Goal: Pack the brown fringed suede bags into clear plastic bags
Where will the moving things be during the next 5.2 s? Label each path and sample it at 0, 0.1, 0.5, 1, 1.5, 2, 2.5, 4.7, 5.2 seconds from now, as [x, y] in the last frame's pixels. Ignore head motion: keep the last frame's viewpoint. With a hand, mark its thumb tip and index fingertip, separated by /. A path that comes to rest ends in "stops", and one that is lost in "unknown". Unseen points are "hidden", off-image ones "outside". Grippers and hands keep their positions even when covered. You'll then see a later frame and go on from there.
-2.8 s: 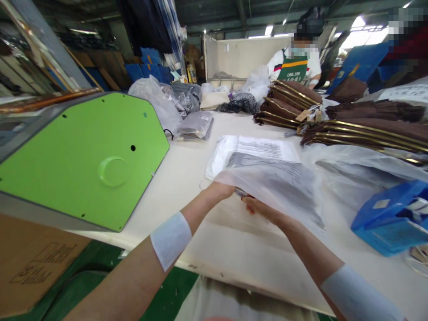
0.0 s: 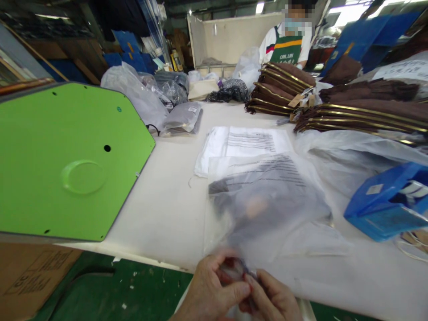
left hand: [247, 289]/[244, 262] [248, 288]/[246, 264] [250, 270]/[247, 260] [242, 265]/[243, 266] [236, 250]/[237, 262] [239, 259]/[240, 263] [238, 258]/[237, 263] unknown

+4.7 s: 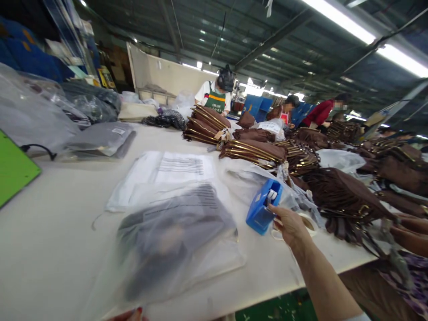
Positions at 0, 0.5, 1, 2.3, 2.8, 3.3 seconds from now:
piece of clear tape: hidden [273, 222] outside hidden hidden hidden
right hand: [268, 203]/[269, 207] [257, 224]/[258, 228] outside [142, 304]/[147, 315] [155, 311]/outside unknown

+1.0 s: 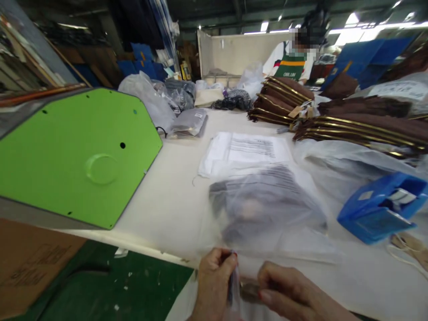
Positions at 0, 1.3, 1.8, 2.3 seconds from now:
left hand: [238, 255]/[239, 257] [233, 263]/[239, 254] [237, 260]/[237, 262] [244, 259]/[244, 260]
right hand: [256, 287]/[267, 298] [239, 247]/[244, 256] [246, 257]/[247, 266] unknown

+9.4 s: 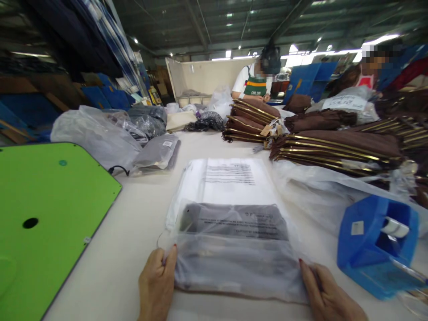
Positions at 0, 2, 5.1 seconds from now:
left hand: [176, 249]/[169, 269] [243, 265]/[249, 238] [190, 231]/[193, 215]
right hand: [306, 275]/[299, 269] [340, 311]/outside [222, 265]/[235, 279]

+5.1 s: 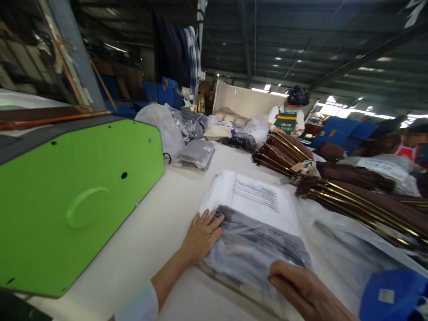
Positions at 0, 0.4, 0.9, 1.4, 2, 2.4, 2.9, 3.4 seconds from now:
clear plastic bag with a brown suede bag inside: [254, 257] [246, 248] [249, 250] [248, 249] [252, 248] [253, 252] stops
right hand: [262, 267]/[269, 285] [229, 233]/[234, 237] [232, 232]/[236, 239] [227, 231]/[224, 230] [224, 234]/[226, 228] [225, 237]/[223, 229] [244, 234]/[231, 222] [247, 216]/[227, 202]

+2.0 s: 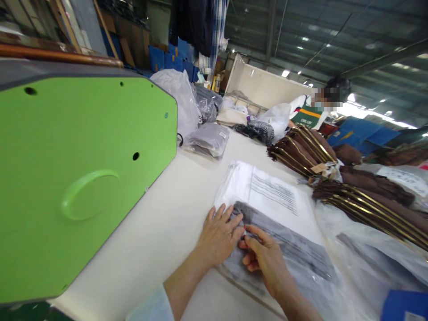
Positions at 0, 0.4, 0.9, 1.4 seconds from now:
right hand: [245, 236]/[244, 227] [245, 239]/[240, 227] [268, 238]/[250, 222] [274, 220]/[253, 202]

